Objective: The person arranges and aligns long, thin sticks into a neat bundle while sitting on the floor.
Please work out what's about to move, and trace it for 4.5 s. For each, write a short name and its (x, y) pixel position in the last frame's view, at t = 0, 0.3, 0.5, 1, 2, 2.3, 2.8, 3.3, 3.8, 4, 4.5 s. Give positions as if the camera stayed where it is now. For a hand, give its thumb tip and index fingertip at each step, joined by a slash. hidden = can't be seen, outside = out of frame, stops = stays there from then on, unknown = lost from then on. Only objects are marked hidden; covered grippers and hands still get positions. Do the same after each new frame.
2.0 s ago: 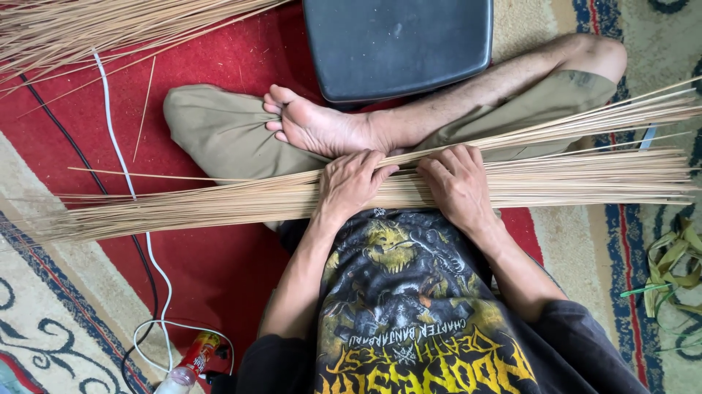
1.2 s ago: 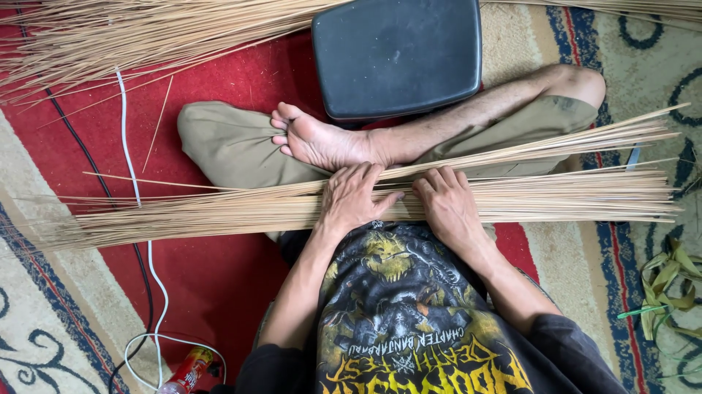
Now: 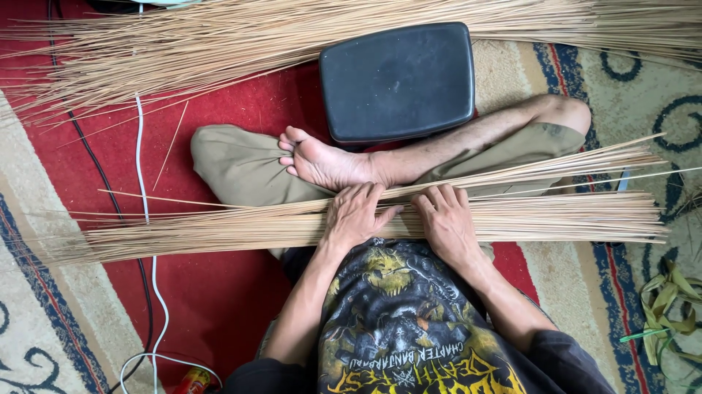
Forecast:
left hand: (399, 209)/(380, 194) (398, 206)/(378, 196) (398, 204)/(378, 196) (397, 198)/(376, 194) (397, 206)/(375, 192) (397, 203)/(375, 191) (395, 201)/(375, 191) (393, 199)/(376, 193) stops
right hand: (412, 204)/(417, 204) (413, 201)/(417, 200) (412, 200)/(417, 198) (410, 196)/(414, 195) (419, 201)/(422, 199) (420, 196)/(423, 195) (420, 193)/(424, 191) (419, 190)/(425, 187) (418, 187)/(425, 185) (416, 185)/(424, 185) (416, 199)/(418, 195)

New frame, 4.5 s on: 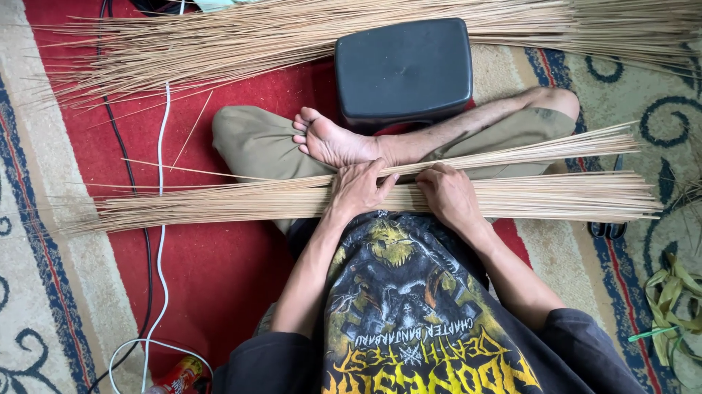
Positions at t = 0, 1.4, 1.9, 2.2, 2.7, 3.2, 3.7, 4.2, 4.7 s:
left hand: (393, 177)/(380, 175) (400, 188)/(381, 177) (401, 189)/(382, 177) (400, 189)/(381, 176) (401, 188)/(380, 177) (400, 182)/(381, 177) (398, 178)/(381, 178) (397, 174)/(381, 171) (403, 184)/(382, 172)

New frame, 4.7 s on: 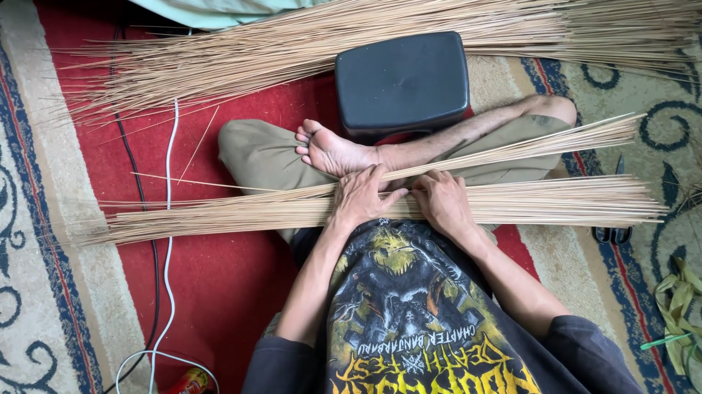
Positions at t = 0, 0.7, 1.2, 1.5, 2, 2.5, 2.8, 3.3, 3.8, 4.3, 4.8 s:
left hand: (403, 193)/(382, 181) (391, 179)/(387, 174) (400, 189)/(382, 178) (398, 186)/(380, 179) (396, 185)/(378, 182) (395, 182)/(379, 179) (396, 182)/(379, 179) (402, 192)/(381, 181) (401, 195)/(381, 181) (400, 192)/(381, 180) (400, 188)/(380, 181)
right hand: (414, 195)/(416, 191) (412, 191)/(418, 191) (412, 188)/(417, 188) (411, 184)/(416, 184) (409, 181)/(414, 179) (413, 181)/(418, 181) (408, 190)/(411, 188) (411, 194)/(415, 191) (411, 193)/(415, 192) (411, 191)/(417, 190) (409, 187)/(415, 184)

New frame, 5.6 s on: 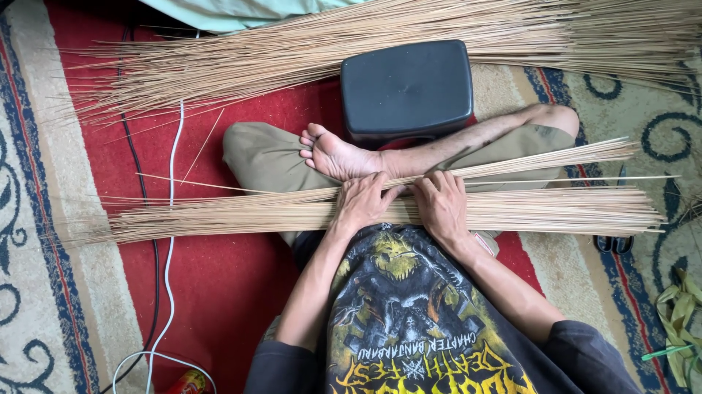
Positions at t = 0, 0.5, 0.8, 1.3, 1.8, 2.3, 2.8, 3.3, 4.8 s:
right hand: (411, 186)/(418, 185) (412, 185)/(420, 184) (410, 183)/(420, 185) (411, 183)/(422, 185) (412, 183)/(424, 183) (415, 202)/(421, 199) (420, 202)/(422, 199) (418, 197)/(423, 195) (418, 191)/(422, 190)

